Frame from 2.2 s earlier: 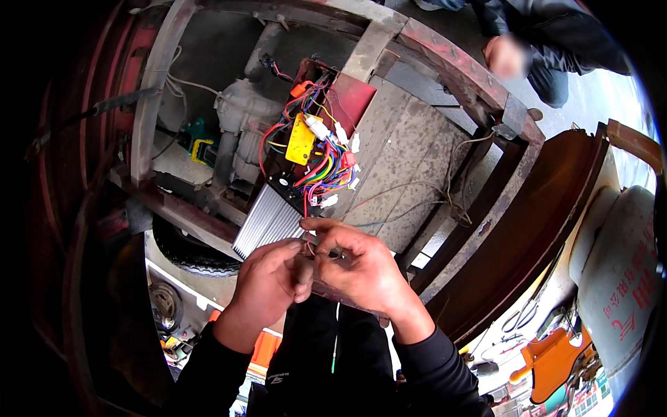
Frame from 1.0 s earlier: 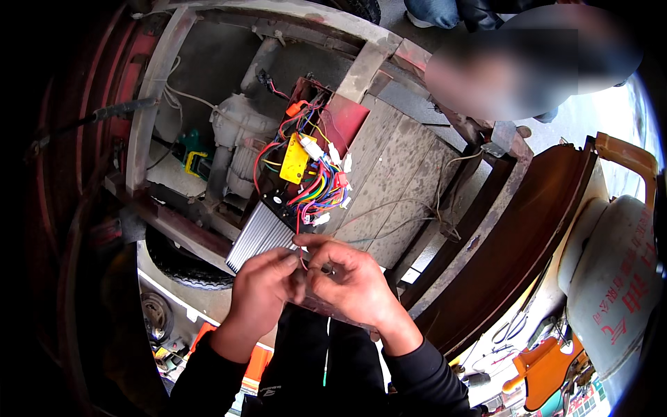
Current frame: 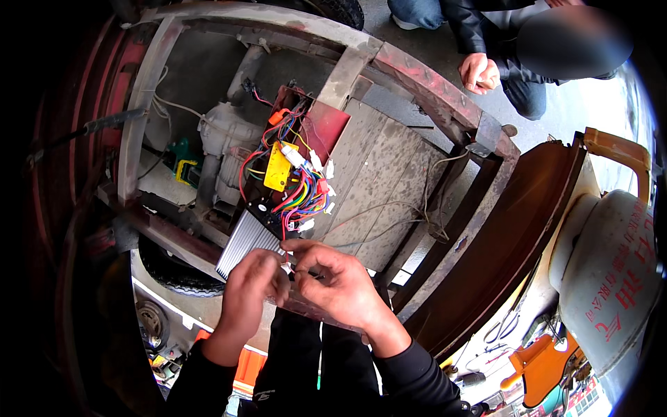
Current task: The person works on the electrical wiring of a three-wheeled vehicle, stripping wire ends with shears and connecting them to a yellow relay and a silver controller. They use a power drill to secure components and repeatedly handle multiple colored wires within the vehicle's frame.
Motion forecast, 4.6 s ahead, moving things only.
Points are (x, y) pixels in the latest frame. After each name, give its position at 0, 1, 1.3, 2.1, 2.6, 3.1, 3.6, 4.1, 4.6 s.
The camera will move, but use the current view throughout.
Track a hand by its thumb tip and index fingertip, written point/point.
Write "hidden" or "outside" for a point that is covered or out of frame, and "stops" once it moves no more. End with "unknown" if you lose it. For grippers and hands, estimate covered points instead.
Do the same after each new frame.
long thin pink wire: (289, 265) (288, 263) (288, 261) (307, 282) (289, 279) (329, 291) (363, 296) (358, 289) (379, 302)
strip of red tape: hidden hidden hidden (349, 257) (370, 273) (391, 289) (413, 304) (402, 320) (384, 300)
left hand: (275, 261)/(278, 262) (277, 259)/(279, 265) (271, 262)/(268, 251) (286, 258)/(302, 262) (268, 259)/(278, 266) (302, 259)/(307, 262) (307, 262)/(306, 253) (393, 327)/(398, 309) (368, 304)/(369, 295)
right hand: (300, 282)/(298, 279) (302, 277)/(298, 272) (300, 276)/(297, 271) (311, 294)/(314, 284) (302, 297)/(306, 289) (360, 306)/(362, 298) (421, 314)/(415, 293) (412, 326)/(411, 313) (444, 297)/(438, 296)

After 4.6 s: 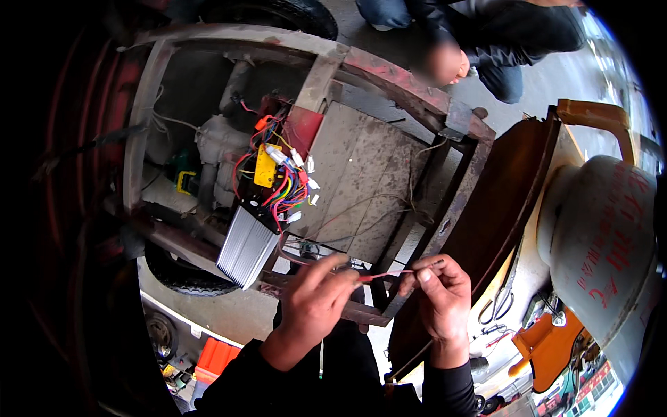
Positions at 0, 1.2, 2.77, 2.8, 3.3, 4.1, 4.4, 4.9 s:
large metal shears: (504, 291) (504, 291) (504, 291) (504, 291) (504, 291) (501, 292) (507, 285) (473, 294)
long thin pink wire: (360, 278) (378, 239) (403, 225) (402, 227) (345, 220) (353, 213) (347, 212) (343, 206)
strip of red tape: (366, 278) hidden (391, 224) (389, 226) hidden hidden hidden (344, 243)
left hand: (351, 283)/(351, 273) (362, 254)/(366, 229) (380, 231)/(384, 219) (376, 231)/(380, 220) (417, 252)/(416, 238) (360, 241)/(363, 239) (354, 243)/(359, 238) (336, 228)/(342, 226)
right hand: (421, 270)/(414, 269) (414, 195)/(406, 209) (465, 212)/(452, 215) (467, 212)/(453, 214) (451, 241)/(443, 240) (494, 318)/(515, 298) (498, 317)/(517, 290) (467, 341)/(452, 325)

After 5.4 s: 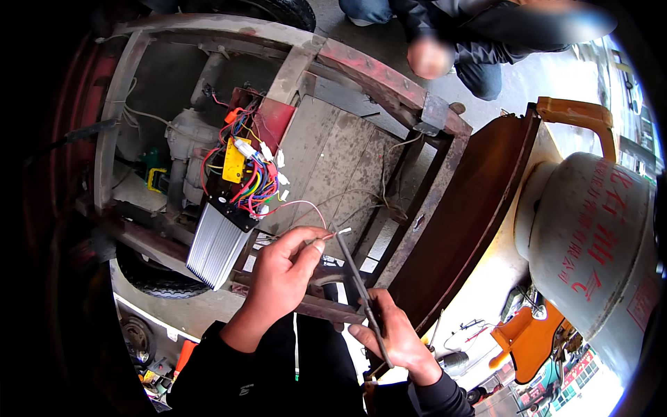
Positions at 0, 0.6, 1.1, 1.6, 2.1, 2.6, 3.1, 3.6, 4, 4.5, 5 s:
large metal shears: (361, 289) (374, 281) (378, 251) (438, 278) (416, 279) (360, 288) (354, 284) (354, 287) (343, 291) (416, 269) (489, 289)
long thin pink wire: (312, 205) (314, 209) (302, 240) (283, 253) (263, 247) (301, 242) (301, 236) (297, 242) (274, 234) (308, 243) (254, 250)
strip of red tape: (327, 238) (327, 263) (326, 284) (377, 306) (341, 228) hidden hidden hidden hidden hidden hidden
left hand: (319, 244)/(326, 240) (333, 251)/(339, 248) (328, 313)/(346, 301) (330, 293)/(337, 278) (327, 267)/(323, 265) (296, 253)/(301, 239) (302, 242)/(307, 242) (316, 254)/(308, 260) (327, 261)/(288, 262) (299, 234)/(290, 253) (329, 266)/(331, 259)
right hand: (351, 329)/(367, 299) (359, 311)/(360, 312) (333, 288)/(342, 272) (420, 313)/(426, 294) (393, 315)/(400, 301) (357, 324)/(370, 310) (371, 320)/(384, 296) (372, 320)/(382, 298) (351, 324)/(360, 310) (391, 290)/(398, 287) (478, 304)/(493, 297)

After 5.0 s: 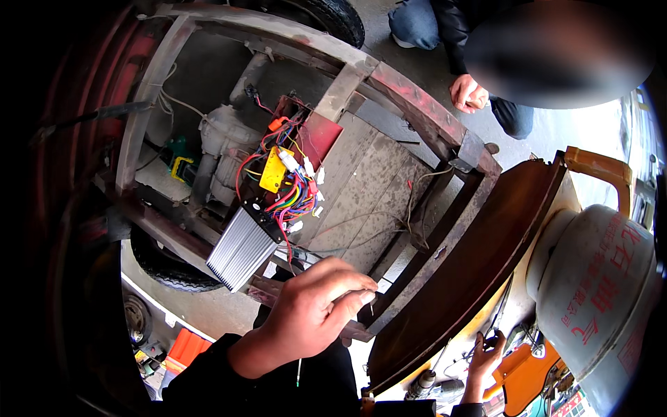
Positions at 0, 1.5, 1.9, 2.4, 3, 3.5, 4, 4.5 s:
long thin pink wire: (292, 266) (316, 125) (302, 133) (307, 126) (305, 122) (305, 123) (300, 124) (300, 132)
black cable with short pink lead: (256, 98) (293, 96) (302, 97) (304, 103) hidden hidden (299, 103) (302, 107)
left hand: (363, 291)/(365, 284) (289, 89)/(294, 87) (300, 90)/(306, 94) (304, 95)/(309, 95) (306, 103)/(299, 96) (309, 107)/(292, 100) (310, 93)/(298, 95) (294, 113)/(307, 96)
right hand: (482, 336)/(497, 331) (325, 137)/(327, 139) (311, 136)/(313, 141) (315, 127)/(326, 131) (314, 130)/(320, 132) (311, 127)/(317, 127) (311, 138)/(314, 136) (307, 130)/(308, 127)

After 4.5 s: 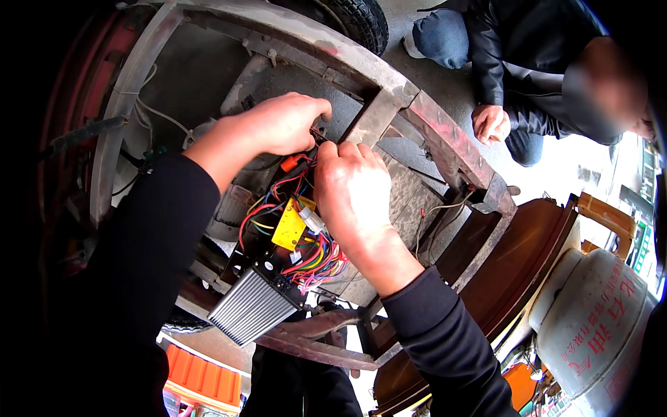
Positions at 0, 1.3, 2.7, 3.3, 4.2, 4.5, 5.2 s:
large metal shears: hidden hidden hidden hidden (499, 345) (523, 360) (324, 126)
long thin pink wire: (312, 163) (320, 157) (322, 149) (321, 173) stops
black cable with short pink lead: (316, 132) (305, 122) hidden (261, 114) (261, 114) (261, 114) (282, 118)
left hand: (307, 141)/(322, 118) (311, 115)/(316, 111) (318, 98)/(315, 93) (210, 144)/(214, 143) (178, 241)/(179, 231) (254, 138)/(251, 126) (278, 114)/(279, 112)
right hand: (329, 170)/(331, 167) (327, 175)/(336, 184) (326, 169)/(337, 179) (382, 231)/(391, 240) (483, 368)/(500, 351) (529, 396)/(509, 387) (342, 157)/(376, 134)

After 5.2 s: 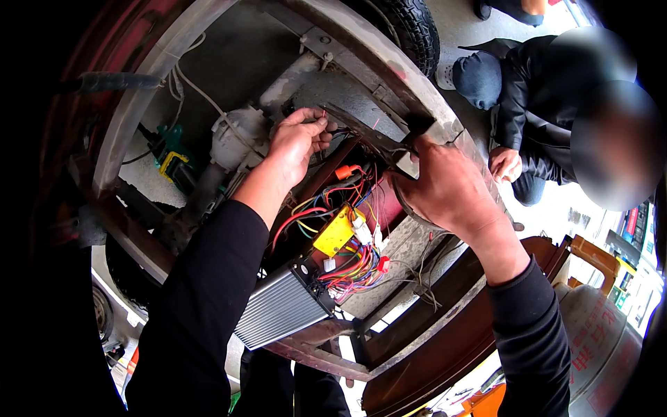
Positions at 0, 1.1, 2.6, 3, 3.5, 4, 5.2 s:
large metal shears: (381, 143) (369, 144) (376, 143) (411, 145) (469, 357) (465, 383) hidden
long thin pink wire: (376, 182) (376, 182) (376, 182) (376, 182) (376, 182) (376, 182) (324, 150)
black cable with short pink lead: (327, 123) (323, 126) (320, 118) (296, 117) (306, 130) (289, 125) (316, 135)
left hand: (324, 119)/(326, 117) (323, 121)/(327, 118) (340, 120)/(338, 124) (335, 116)/(332, 125) (297, 115)/(299, 117) (282, 115)/(282, 116) (309, 129)/(311, 120)
right hand: (395, 176)/(425, 161) (385, 173)/(408, 163) (401, 164)/(414, 161) (404, 146)/(422, 147) (450, 374)/(467, 366) (462, 397)/(475, 383) (336, 131)/(330, 128)

